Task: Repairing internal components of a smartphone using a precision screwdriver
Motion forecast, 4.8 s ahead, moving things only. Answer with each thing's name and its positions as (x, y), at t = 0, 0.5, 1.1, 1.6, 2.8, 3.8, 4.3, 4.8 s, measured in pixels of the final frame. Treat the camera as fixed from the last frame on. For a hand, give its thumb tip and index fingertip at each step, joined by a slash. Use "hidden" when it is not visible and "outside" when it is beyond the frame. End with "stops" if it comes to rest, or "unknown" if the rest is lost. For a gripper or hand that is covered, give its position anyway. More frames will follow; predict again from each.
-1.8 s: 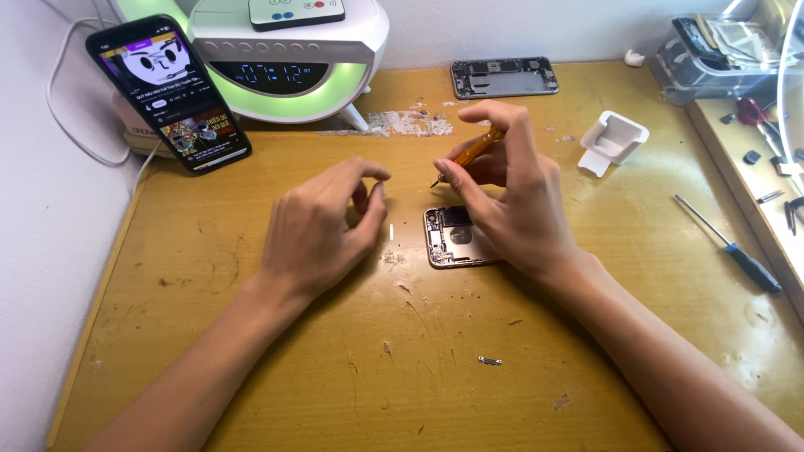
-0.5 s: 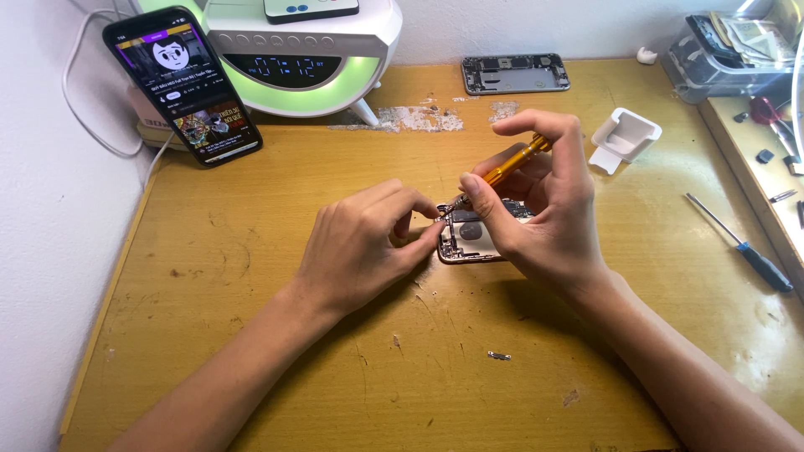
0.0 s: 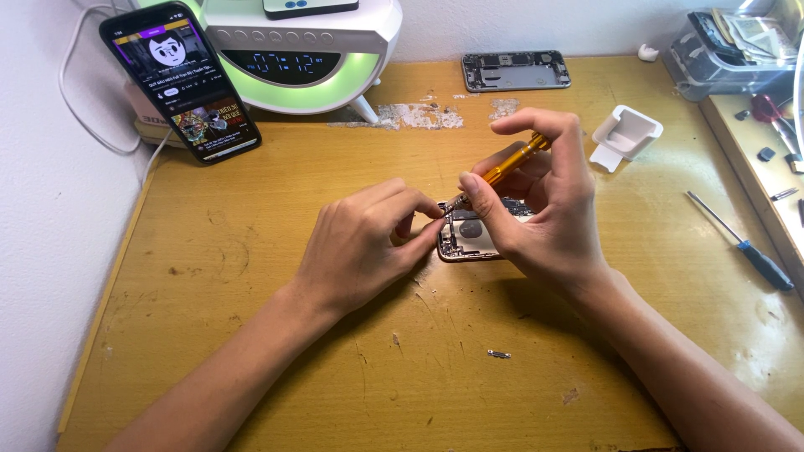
gold precision screwdriver: (499, 171) (498, 173) (497, 175) (488, 179) (484, 179) (480, 173) (469, 175) (471, 174)
left hand: (442, 222)/(433, 222) (440, 222)/(434, 222) (440, 222)/(433, 222) (454, 250)/(434, 211) (458, 259)/(442, 211) stops
right hand: (463, 184)/(501, 136) (461, 185)/(499, 137) (458, 189)/(496, 140) (460, 194)/(481, 133) (456, 194)/(471, 138) (465, 188)/(460, 110) (442, 188)/(435, 144) (455, 182)/(440, 125)

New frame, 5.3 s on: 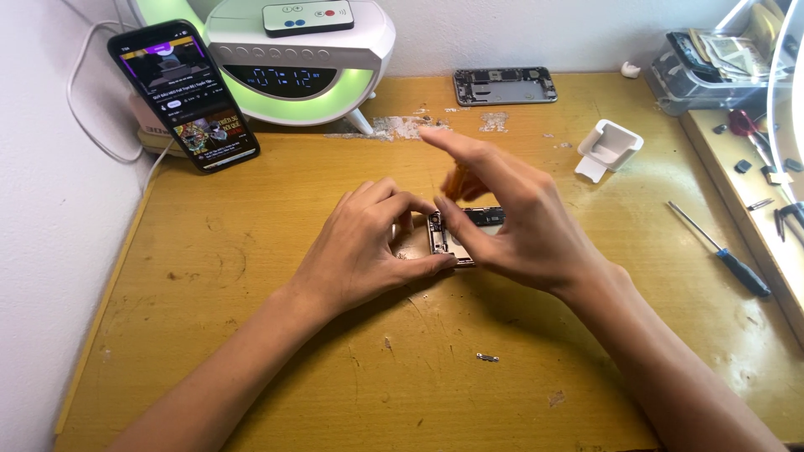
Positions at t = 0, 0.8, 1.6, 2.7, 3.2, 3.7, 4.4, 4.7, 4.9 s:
gold precision screwdriver: (454, 183) (460, 178) (476, 179) (475, 185) stops
left hand: (451, 262)/(428, 218) (430, 224)/(405, 196) (424, 222)/(413, 206) (423, 224)/(417, 213) (425, 225)/(417, 216) (444, 248)/(425, 213) (450, 261)/(431, 218) stops
right hand: (443, 202)/(427, 131) (441, 191)/(454, 155) (449, 188)/(480, 135) (447, 195)/(474, 144) (446, 195)/(472, 146) (449, 195)/(470, 147) (448, 198)/(459, 153) (446, 197)/(461, 150) (447, 195)/(467, 147)

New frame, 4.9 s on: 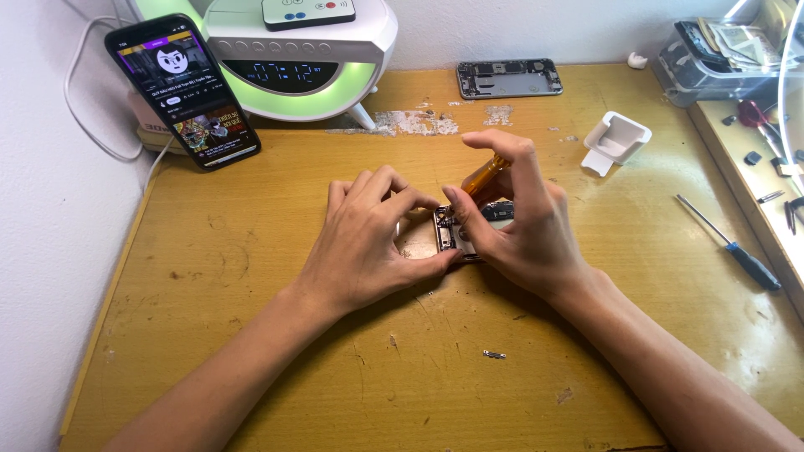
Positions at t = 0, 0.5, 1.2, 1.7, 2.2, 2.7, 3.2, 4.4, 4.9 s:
gold precision screwdriver: (479, 181) (483, 179) (474, 184) (456, 183) (458, 179) (454, 183) (458, 182) (484, 172) (418, 174)
left hand: (456, 259)/(436, 213) (457, 260)/(439, 211) (455, 259)/(437, 214) (458, 262)/(438, 209) (458, 261)/(439, 212) (460, 259)/(439, 212) (458, 258)/(442, 211) (399, 223)/(388, 220) (367, 175)/(363, 179)
right hand: (452, 191)/(472, 142) (455, 188)/(478, 141) (447, 195)/(455, 148) (433, 201)/(423, 148) (445, 191)/(428, 136) (432, 194)/(421, 143) (440, 191)/(425, 149) (459, 187)/(488, 102) (394, 237)/(392, 218)

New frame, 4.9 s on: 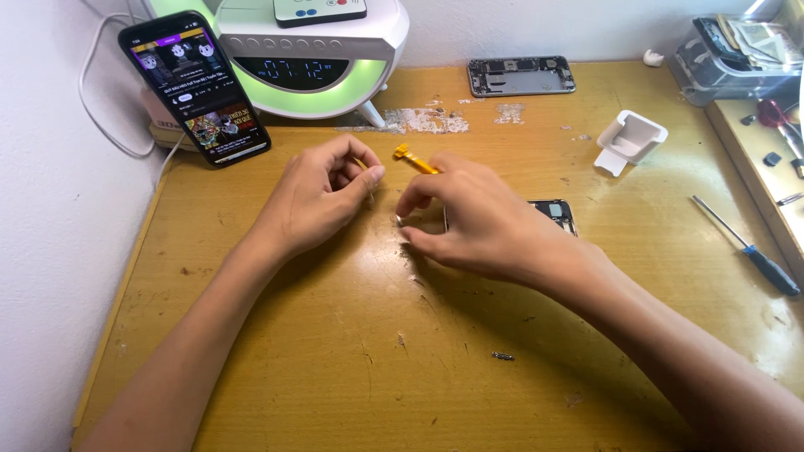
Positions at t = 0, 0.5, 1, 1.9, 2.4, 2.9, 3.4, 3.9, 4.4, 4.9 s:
gold precision screwdriver: (431, 172) (419, 163) (419, 164) (501, 160) (493, 159) (493, 167) (489, 183) stops
small silver metal strip: (398, 221) hidden hidden hidden (447, 217) (450, 218) (464, 236) stops
left hand: (379, 173)/(375, 177) (379, 176)/(379, 171) (380, 177)/(379, 172) (452, 213)/(445, 181) (458, 218)/(441, 189) (452, 226)/(448, 192) (454, 269)/(451, 179) (461, 268)/(449, 196) (462, 267)/(453, 198) (464, 265)/(450, 203)
right hand: (405, 235)/(404, 217) (406, 221)/(416, 217) (408, 221)/(419, 216) (446, 198)/(456, 206) (448, 215)/(456, 214) (456, 216)/(458, 220) (469, 236)/(476, 235) (473, 242)/(475, 239) (477, 238)/(478, 241) (468, 238)/(473, 237)

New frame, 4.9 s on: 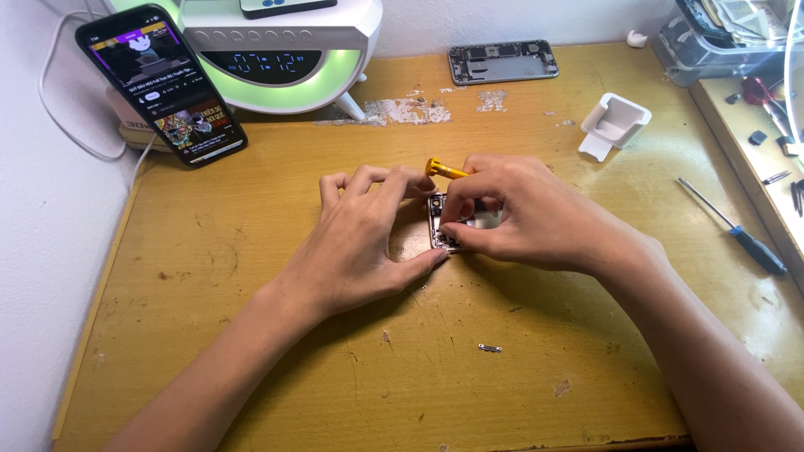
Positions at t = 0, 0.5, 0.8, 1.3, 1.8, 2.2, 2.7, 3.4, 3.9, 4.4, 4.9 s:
gold precision screwdriver: (462, 176) (464, 178) (462, 177) (465, 174) (466, 172) (466, 172) (458, 177) (483, 163) (439, 168) (427, 194) (477, 151)
left hand: (445, 258)/(428, 196) (446, 260)/(429, 226) (446, 259)/(429, 236) (447, 261)/(439, 244) (443, 260)/(452, 254) (444, 260)/(450, 256) (443, 260)/(452, 254) (421, 244)/(423, 230) (367, 192)/(378, 186) (365, 193)/(378, 193) (409, 230)/(411, 216)
right hand: (447, 231)/(453, 230) (444, 232)/(447, 230) (447, 233)/(448, 230) (446, 232)/(453, 232) (449, 234)/(450, 231) (448, 232)/(446, 229) (450, 235)/(445, 230) (451, 189)/(431, 185) (407, 195)/(459, 87) (400, 217)/(422, 167) (437, 161)/(484, 108)

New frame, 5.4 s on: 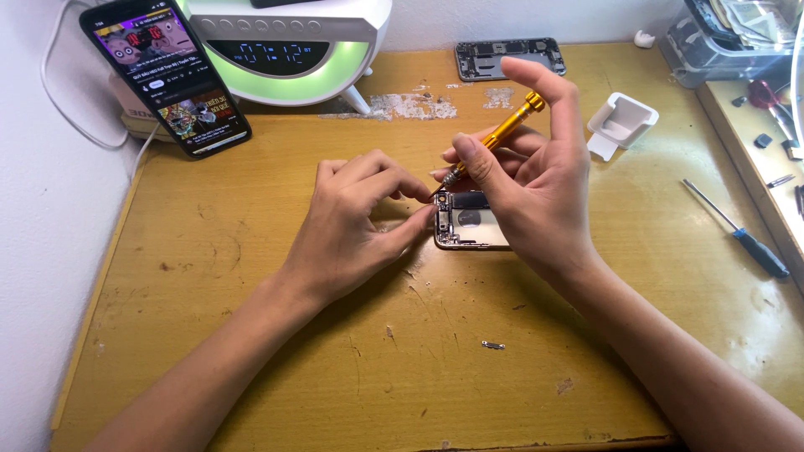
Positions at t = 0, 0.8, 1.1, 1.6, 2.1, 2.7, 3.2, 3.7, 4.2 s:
gold precision screwdriver: (491, 141) (502, 135) (553, 195) (547, 214) (540, 217) stops
left hand: (431, 216)/(429, 205) (437, 213)/(432, 208) (457, 244)/(457, 235) (474, 243)/(464, 245) (474, 245)/(463, 245) (473, 244)/(460, 244) (474, 244)/(463, 245) (473, 244)/(463, 244) (475, 265)/(465, 234)
right hand: (457, 144)/(506, 74) (467, 134)/(511, 77) (509, 193)/(597, 130) (499, 223)/(572, 162) (495, 226)/(562, 171) (495, 226)/(559, 175) (493, 227)/(557, 175) (492, 226)/(555, 174) (496, 221)/(555, 170)

